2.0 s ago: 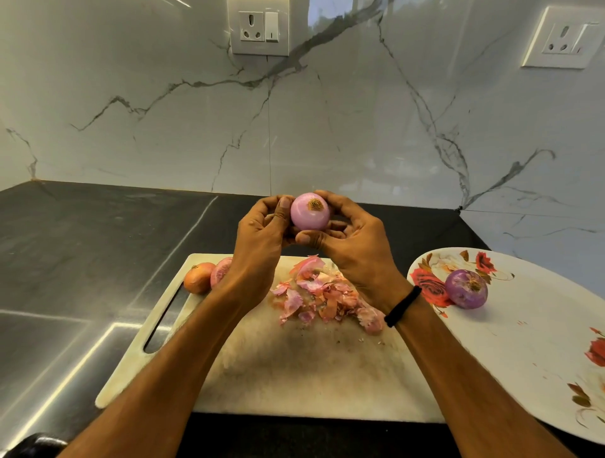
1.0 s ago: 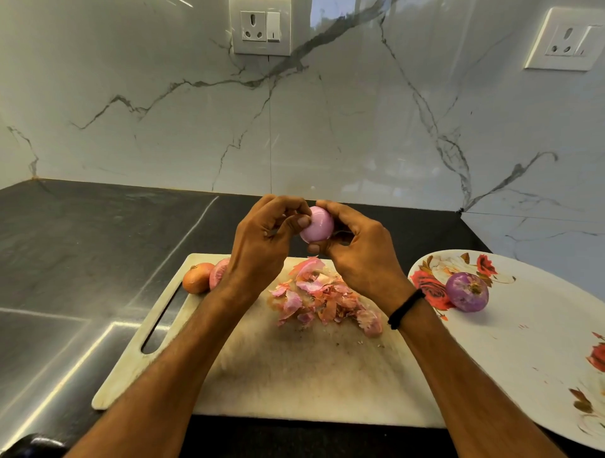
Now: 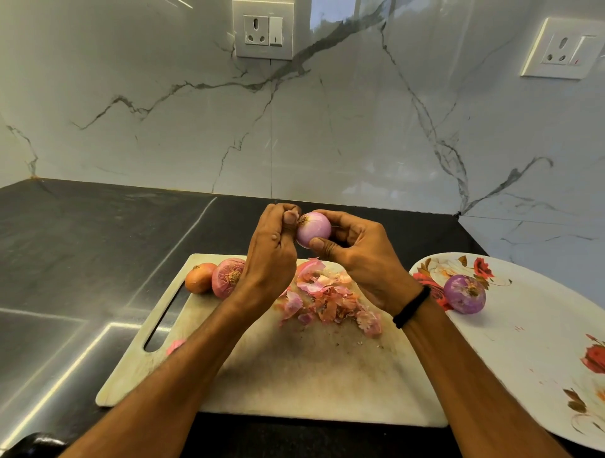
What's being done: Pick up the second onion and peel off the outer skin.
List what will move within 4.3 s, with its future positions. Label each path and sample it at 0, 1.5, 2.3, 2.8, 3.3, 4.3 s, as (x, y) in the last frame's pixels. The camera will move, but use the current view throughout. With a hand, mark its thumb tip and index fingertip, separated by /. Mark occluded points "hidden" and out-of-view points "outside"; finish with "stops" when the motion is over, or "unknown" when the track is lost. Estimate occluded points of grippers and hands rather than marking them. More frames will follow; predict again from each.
light purple peeled onion: (314, 229) (317, 226) (328, 223) stops
left hand: (290, 217)/(299, 221) (290, 226)/(300, 226) (309, 223)/(303, 211) (304, 217)/(302, 205) (308, 224)/(302, 212) (307, 225)/(306, 214)
right hand: (310, 246)/(315, 215) (310, 245)/(322, 207) (320, 241)/(330, 206) stops

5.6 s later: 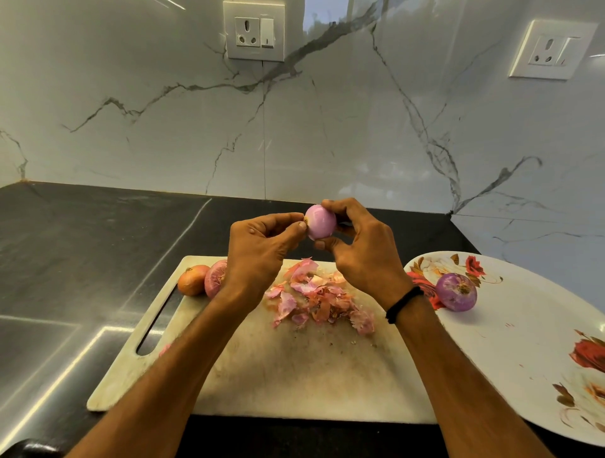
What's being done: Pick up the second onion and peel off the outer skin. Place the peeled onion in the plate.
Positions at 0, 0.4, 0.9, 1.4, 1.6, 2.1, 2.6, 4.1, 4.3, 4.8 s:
light purple peeled onion: (320, 222) (318, 226) (315, 228) (308, 227) (301, 218) (306, 215) (311, 219) (482, 330) stops
left hand: (301, 226)/(300, 212) (300, 224)/(298, 211) (281, 225)/(280, 228) (306, 222)/(308, 211) (297, 222)/(295, 203) (302, 224)/(298, 197) (309, 226)/(304, 200) (311, 258)/(309, 276) (311, 257)/(310, 271) (305, 251)/(305, 265)
right hand: (316, 241)/(324, 207) (314, 245)/(322, 209) (313, 250)/(318, 210) (310, 243)/(318, 204) (327, 224)/(329, 200) (326, 216)/(327, 215) (337, 214)/(333, 210) (460, 342)/(487, 307) (481, 348)/(503, 306) (500, 334)/(516, 297)

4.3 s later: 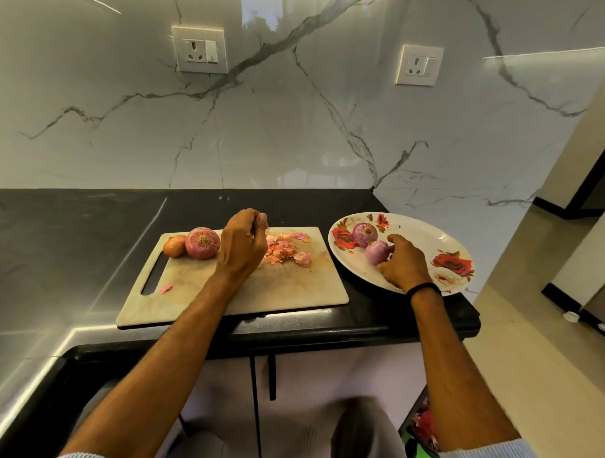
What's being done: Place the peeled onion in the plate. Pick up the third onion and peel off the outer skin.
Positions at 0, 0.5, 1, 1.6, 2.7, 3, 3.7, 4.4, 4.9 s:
red onion with papery skin: (202, 243) (202, 243) (202, 242) (202, 242) (249, 194) (244, 193) (244, 198) stops
left hand: (261, 216)/(262, 226) (256, 212)/(258, 223) (219, 198)/(223, 201) (148, 198)/(165, 196) (233, 189)/(245, 188) (231, 187)/(245, 190) (238, 194)/(250, 195) (236, 193)/(247, 192) (242, 199)/(245, 192)
right hand: (376, 263)/(389, 237) (382, 250)/(392, 228) (312, 249)/(317, 224) (195, 259)/(209, 223) (249, 208)/(257, 183) (253, 201)/(258, 186) (259, 201)/(258, 197) (256, 197)/(258, 191) (261, 203)/(258, 198)

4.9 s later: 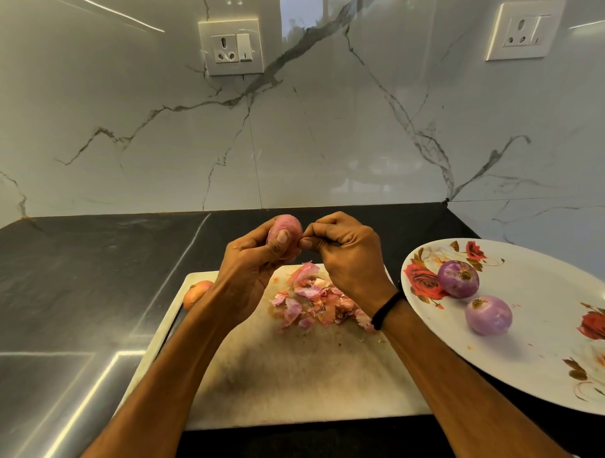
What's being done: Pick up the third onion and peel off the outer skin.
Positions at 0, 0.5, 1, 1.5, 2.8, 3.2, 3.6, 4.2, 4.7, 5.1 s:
red onion with papery skin: (285, 236) (287, 233) (286, 237) (286, 237) (282, 236) (281, 237) (277, 235) (268, 231) (285, 243) (290, 246)
left hand: (282, 237)/(287, 222) (280, 232)/(290, 222) (274, 229)/(290, 234) (270, 218)/(293, 231) (279, 225)/(293, 226) (262, 217)/(290, 231) (256, 212)/(286, 230) (250, 214)/(280, 228) (261, 219)/(289, 230) (268, 222)/(292, 223)
right hand: (309, 239)/(305, 233) (307, 232)/(307, 222) (308, 232)/(305, 223) (309, 233)/(303, 234) (299, 237)/(300, 227) (305, 233)/(304, 229) (319, 225)/(321, 221) (347, 213)/(345, 220) (291, 241)/(290, 219) (300, 237)/(301, 225)

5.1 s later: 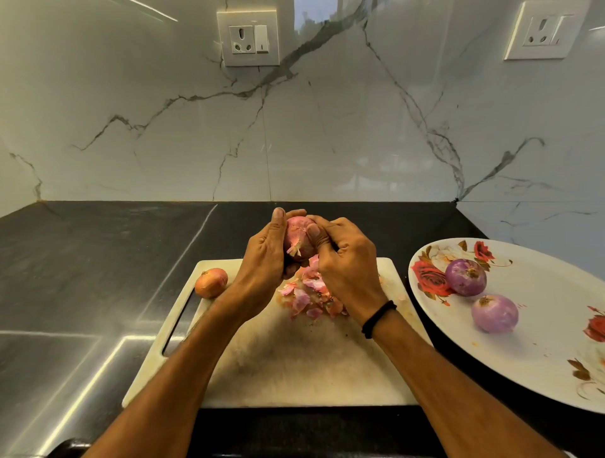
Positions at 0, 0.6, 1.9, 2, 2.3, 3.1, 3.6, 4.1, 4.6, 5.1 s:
red onion with papery skin: (301, 237) (301, 234) (305, 231) (307, 230) (307, 231) (325, 226) (312, 233) (315, 233) (320, 229) (315, 233)
left hand: (281, 213)/(304, 215) (281, 214)/(297, 226) (281, 220)/(284, 217) (281, 221)/(284, 217) (275, 220)/(280, 217) (283, 221)/(292, 221) (296, 228)/(294, 209) (283, 223)/(294, 224) (287, 226)/(296, 220) (292, 225)/(293, 215)
right hand: (312, 229)/(313, 217) (348, 209)/(340, 211) (310, 234)/(319, 211) (313, 233)/(320, 210) (320, 231)/(320, 212) (345, 214)/(326, 209) (326, 222)/(313, 212) (326, 222)/(315, 212) (333, 220)/(323, 208) (313, 240)/(317, 209)

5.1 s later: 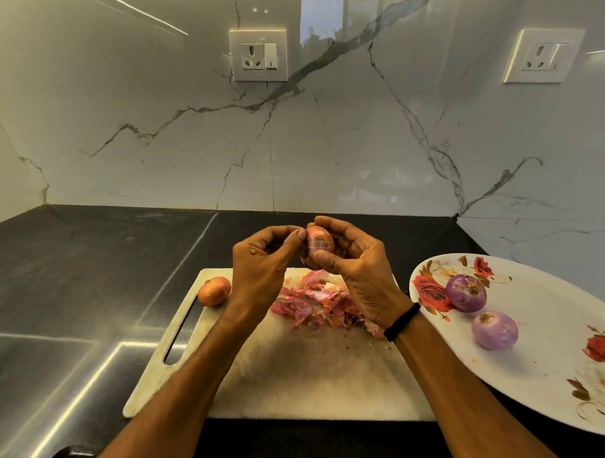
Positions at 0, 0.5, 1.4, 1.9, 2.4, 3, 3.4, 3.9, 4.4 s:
red onion with papery skin: (319, 246) (323, 236) (314, 246) (326, 234) (318, 241) (324, 241) (319, 248) (319, 240) (322, 240)
left hand: (297, 237)/(298, 226) (284, 231)/(295, 237) (292, 239)/(299, 232) (293, 237)/(292, 217) (295, 238)/(299, 232) (302, 242)/(306, 226) (289, 242)/(296, 234) (278, 234)/(288, 232) (297, 238)/(298, 230)
right hand: (317, 252)/(321, 222) (335, 234)/(330, 213) (324, 243)/(317, 223) (342, 230)/(331, 214) (332, 236)/(323, 219) (338, 229)/(320, 224) (333, 236)/(318, 233) (341, 229)/(322, 229) (340, 230)/(322, 225)

